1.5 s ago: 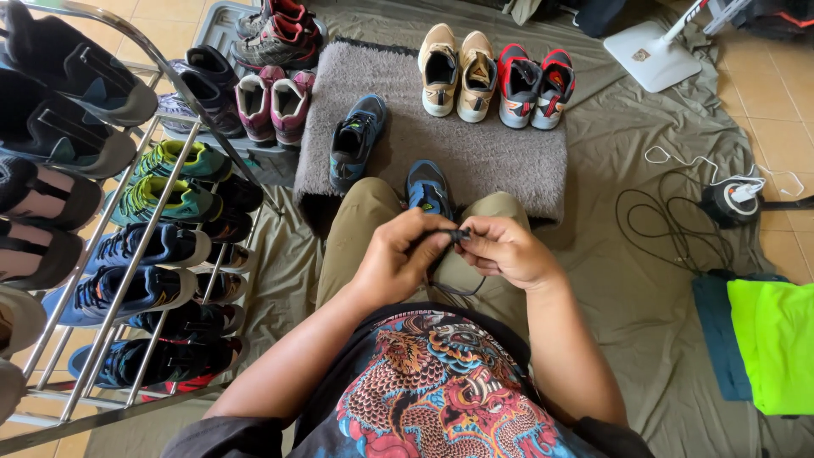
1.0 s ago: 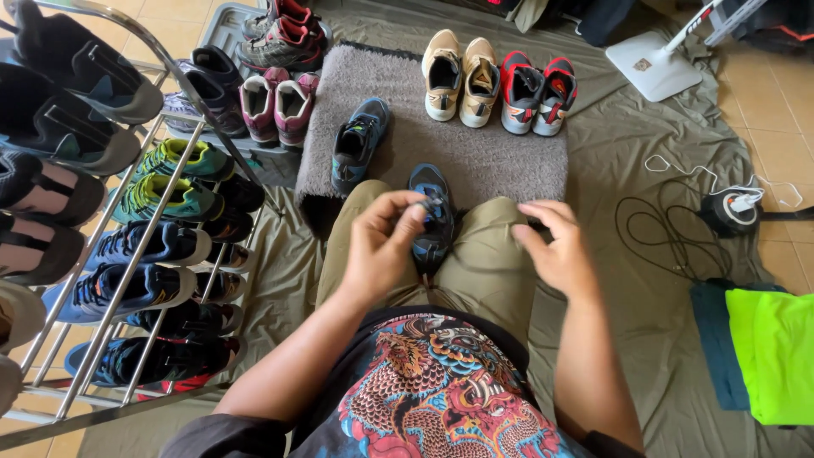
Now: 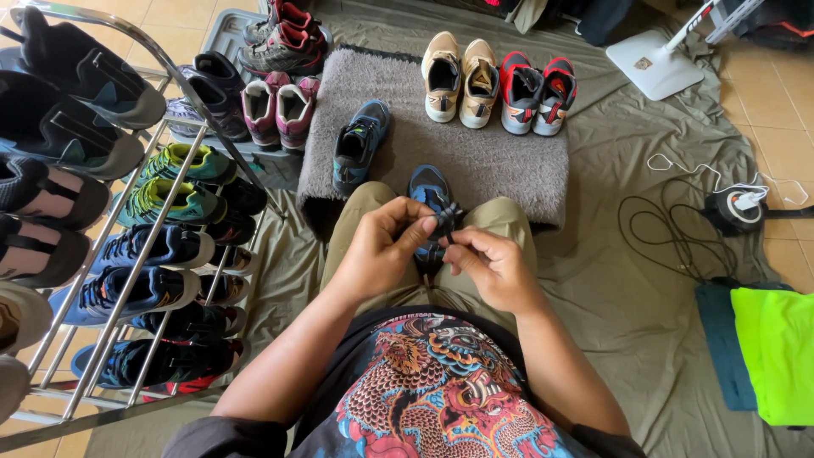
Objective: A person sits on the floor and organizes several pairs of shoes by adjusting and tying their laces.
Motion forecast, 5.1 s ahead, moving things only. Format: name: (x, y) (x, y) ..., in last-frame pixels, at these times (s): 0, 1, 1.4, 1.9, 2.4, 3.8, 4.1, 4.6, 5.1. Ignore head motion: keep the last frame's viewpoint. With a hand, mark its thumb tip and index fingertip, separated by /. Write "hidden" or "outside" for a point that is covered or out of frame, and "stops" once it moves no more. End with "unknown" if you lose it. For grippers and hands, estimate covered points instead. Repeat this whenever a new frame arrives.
black shoelace: (444, 221) (431, 217) (445, 224) (446, 234) (427, 225) (440, 234) (452, 226) (443, 217) (459, 278)
left hand: (433, 224)/(436, 221) (415, 217)/(421, 212) (432, 225)/(437, 221) (430, 238)/(430, 240) (419, 229)/(419, 216) (419, 238)/(425, 225) (435, 234)/(436, 218) (429, 229)/(425, 213) (441, 278)/(447, 276)
right hand: (448, 249)/(443, 255) (478, 250)/(470, 249) (445, 253)/(443, 205) (438, 241)/(433, 229) (436, 286)/(435, 299) (473, 221)/(467, 223) (442, 243)/(440, 202) (444, 240)/(439, 247) (466, 221)/(455, 224)

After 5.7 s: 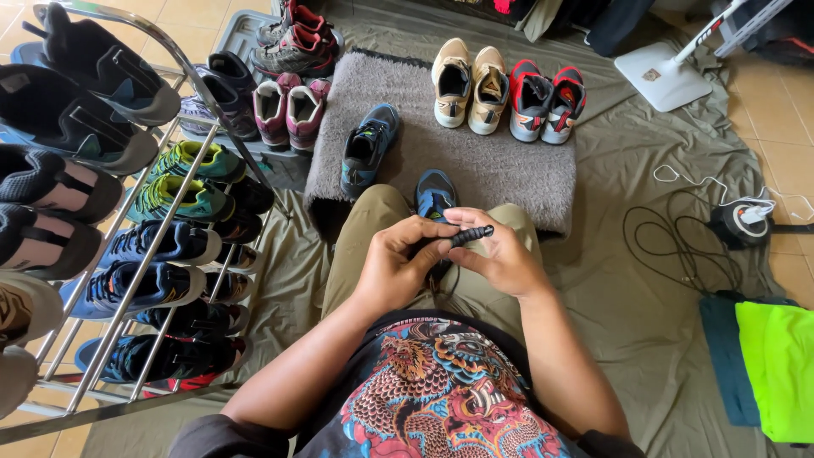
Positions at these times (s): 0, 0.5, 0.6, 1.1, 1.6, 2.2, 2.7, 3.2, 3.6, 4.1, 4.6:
black shoelace: (467, 235) (470, 230) (468, 229) (455, 252) (467, 245) (455, 217) (444, 218) (463, 267) (455, 235) (467, 229) (472, 225)
left hand: (448, 245)/(454, 234) (454, 246)/(451, 231) (453, 243)/(448, 233) (437, 249)/(442, 242) (443, 247)/(446, 241) (436, 228)/(434, 220) (432, 225)/(429, 216) (447, 260)/(456, 260) (435, 235)/(438, 226) (449, 242)/(451, 227) (445, 234)/(447, 235)
right hand: (445, 256)/(448, 217) (461, 237)/(455, 231) (459, 237)/(453, 232) (480, 247)/(475, 255) (437, 254)/(445, 268) (432, 262)/(432, 247) (441, 269)/(444, 267) (453, 235)/(453, 245) (466, 255)/(465, 237) (451, 245)/(447, 231) (460, 231)/(454, 225)

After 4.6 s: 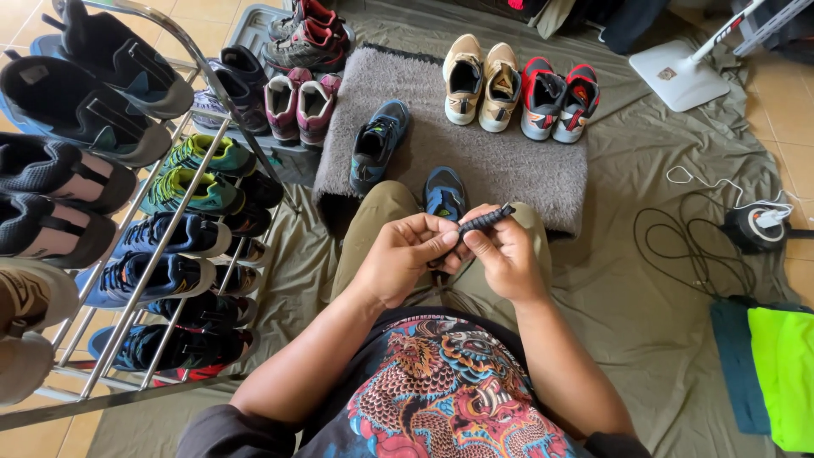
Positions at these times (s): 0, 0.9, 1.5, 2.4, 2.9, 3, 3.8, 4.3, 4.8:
black shoelace: (480, 223) (482, 271) (450, 207) (467, 215) (471, 263) (477, 270) (454, 218) (478, 275) (476, 238)
left hand: (453, 232)/(454, 232) (456, 263)/(467, 254) (431, 219)/(435, 209) (442, 227)/(445, 214) (446, 253)/(458, 245) (451, 254)/(468, 244) (434, 223)/(433, 213) (452, 261)/(463, 262) (447, 241)/(452, 230)
right hand: (467, 229)/(461, 223) (465, 227)/(466, 239) (441, 250)/(444, 264) (448, 236)/(445, 240) (474, 217)/(473, 232) (468, 222)/(467, 232) (439, 253)/(439, 267) (460, 226)/(459, 239) (450, 247)/(449, 233)

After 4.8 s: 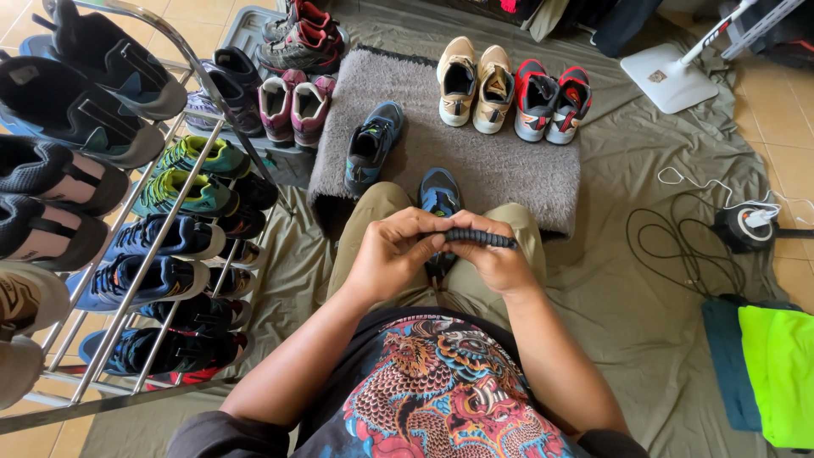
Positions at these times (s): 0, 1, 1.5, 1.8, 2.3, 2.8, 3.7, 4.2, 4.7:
black shoelace: (473, 237) (481, 269) (471, 207) (469, 204) (471, 199) (469, 195) (468, 206) (470, 206) (451, 251)
left hand: (445, 240)/(450, 228) (451, 262)/(458, 250) (449, 230)/(441, 214) (449, 230)/(434, 214) (449, 231)/(440, 222) (442, 231)/(446, 219) (440, 231)/(442, 223) (444, 231)/(442, 222) (441, 239)/(439, 244)
right hand: (447, 246)/(447, 232) (453, 244)/(451, 242) (447, 229)/(450, 235) (455, 226)/(458, 225) (462, 222)/(475, 221) (452, 223)/(455, 215) (455, 225)/(447, 228) (453, 224)/(446, 229) (437, 254)/(435, 228)

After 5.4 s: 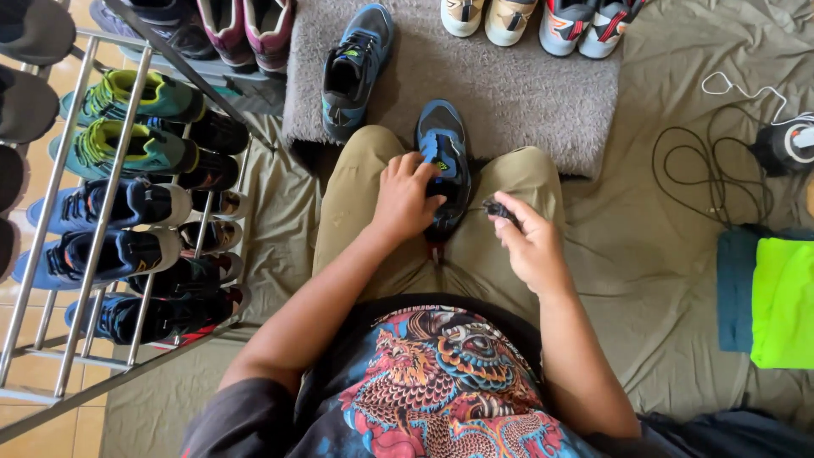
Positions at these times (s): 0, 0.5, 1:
black shoelace: (500, 211) (447, 201) hidden
left hand: (443, 200)/(436, 175) (438, 164)/(436, 158) (436, 150)/(434, 141)
right hand: (499, 221)/(495, 197) (451, 205)/(444, 195) (419, 215)/(428, 195)

